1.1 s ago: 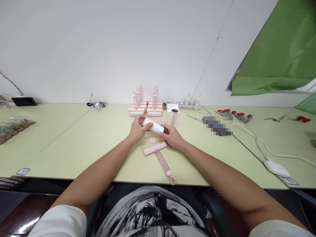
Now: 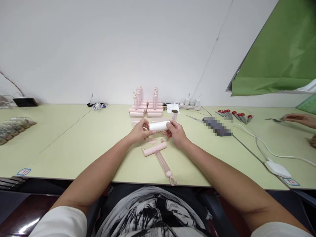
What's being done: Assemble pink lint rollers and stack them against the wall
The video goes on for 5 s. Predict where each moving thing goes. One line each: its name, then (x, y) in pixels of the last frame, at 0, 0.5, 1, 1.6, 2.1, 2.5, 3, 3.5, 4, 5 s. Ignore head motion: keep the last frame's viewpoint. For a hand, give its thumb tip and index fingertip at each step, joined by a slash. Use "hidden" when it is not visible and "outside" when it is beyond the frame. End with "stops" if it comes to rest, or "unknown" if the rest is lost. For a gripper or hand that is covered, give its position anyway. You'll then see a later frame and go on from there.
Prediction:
white lint roll: (159, 126) (159, 125) (162, 122) (162, 123) (162, 123) (158, 124) (119, 109) (125, 117) stops
pink lint roller handle frame: (160, 157) (160, 157) (160, 157) (160, 157) (160, 157) (160, 157) (160, 157) (160, 157) (160, 157) (154, 131)
round pink end cap: (153, 141) (153, 141) (153, 141) (153, 141) (149, 137) (146, 135) (146, 135) (146, 135) (146, 135) hidden
round pink end cap: (146, 128) hidden hidden hidden hidden hidden (136, 133) (136, 133) (136, 133) hidden
left hand: (156, 132)/(148, 126) (152, 124)/(147, 126) (150, 135)/(148, 133) (149, 137)/(148, 137) (150, 139)/(146, 139) (149, 125)/(151, 121) (117, 105)/(112, 105) (128, 116)/(123, 116) (125, 115)/(117, 110) (151, 129)/(145, 131)
right hand: (166, 122)/(165, 125) (165, 122)/(165, 124) (169, 120)/(169, 121) (170, 119)/(169, 121) (169, 119)/(168, 121) (164, 125)/(163, 122) (162, 127)/(161, 124) (160, 129)/(160, 128) (159, 132)/(158, 132) (157, 141)/(157, 139)

